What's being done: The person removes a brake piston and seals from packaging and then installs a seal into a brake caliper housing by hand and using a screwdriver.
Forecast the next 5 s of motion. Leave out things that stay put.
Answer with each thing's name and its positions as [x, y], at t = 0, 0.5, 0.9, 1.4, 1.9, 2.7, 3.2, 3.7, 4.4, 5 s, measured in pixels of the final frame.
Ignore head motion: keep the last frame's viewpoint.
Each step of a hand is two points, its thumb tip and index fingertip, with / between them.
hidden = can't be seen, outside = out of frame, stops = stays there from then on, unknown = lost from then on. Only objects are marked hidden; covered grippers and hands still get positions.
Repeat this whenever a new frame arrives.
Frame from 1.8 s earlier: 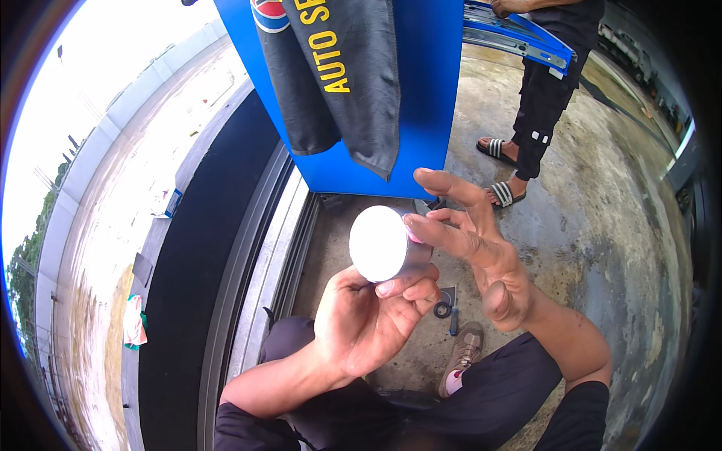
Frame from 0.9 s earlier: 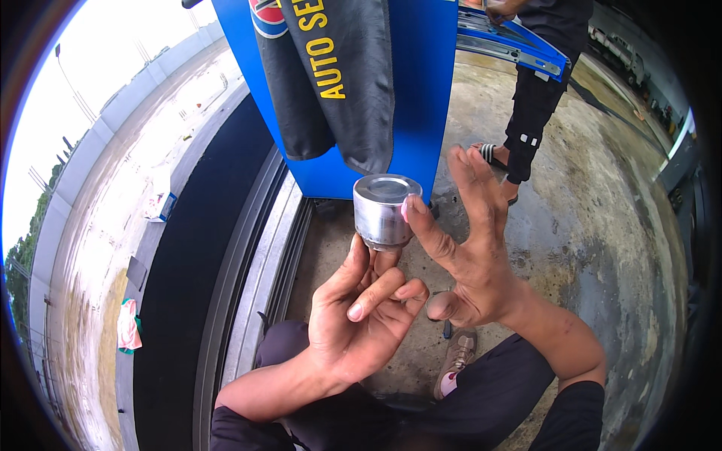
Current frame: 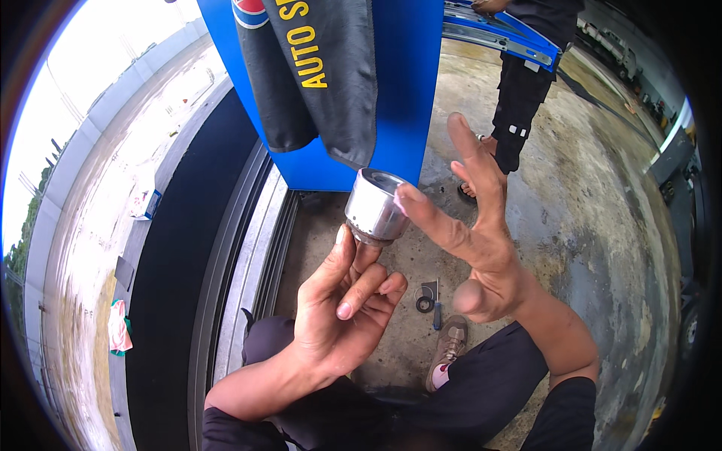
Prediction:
shiny metal brake piston: [378, 206] [386, 209] [378, 204] [393, 209] [408, 235] [326, 200] [330, 229] hidden hidden hidden
left hand: [334, 230]/[367, 214] [338, 230]/[366, 220] [336, 230]/[362, 211] [352, 234]/[381, 217] [377, 246]/[392, 241] [294, 193]/[312, 198] [319, 224]/[327, 229] [332, 233]/[338, 236] stops
right hand: [462, 318]/[401, 197] [512, 291]/[409, 193] [545, 246]/[405, 187] [558, 215]/[409, 173] [565, 194]/[416, 203] [433, 256]/[409, 255] [357, 297]/[354, 287] [350, 282]/[345, 279] [346, 280]/[339, 284] [350, 284]/[345, 290]

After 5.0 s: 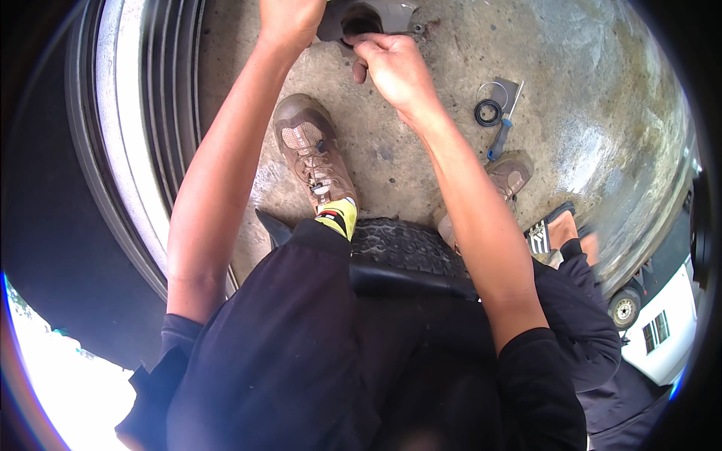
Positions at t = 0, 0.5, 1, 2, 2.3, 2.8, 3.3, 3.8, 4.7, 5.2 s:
right hand: [359, 44]/[345, 55] [385, 66]/[378, 50] [386, 70]/[373, 32] [349, 51]/[331, 40] [410, 60]/[382, 36] [417, 57]/[378, 27] [379, 77]/[371, 39] [356, 46]/[345, 36] [356, 58]/[345, 42] [404, 76]/[384, 43]

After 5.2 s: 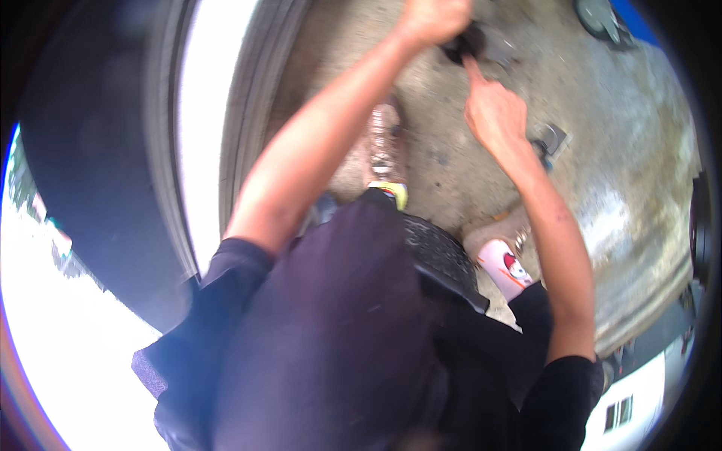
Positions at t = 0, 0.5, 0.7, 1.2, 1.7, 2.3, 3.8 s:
shiny metal brake piston: hidden [506, 0] [498, 6] hidden hidden outside outside
right hand: [480, 95]/[471, 61] [445, 82]/[448, 52] [484, 96]/[470, 61] [447, 58]/[449, 50] [436, 69]/[439, 42] [528, 30]/outside [470, 12]/outside

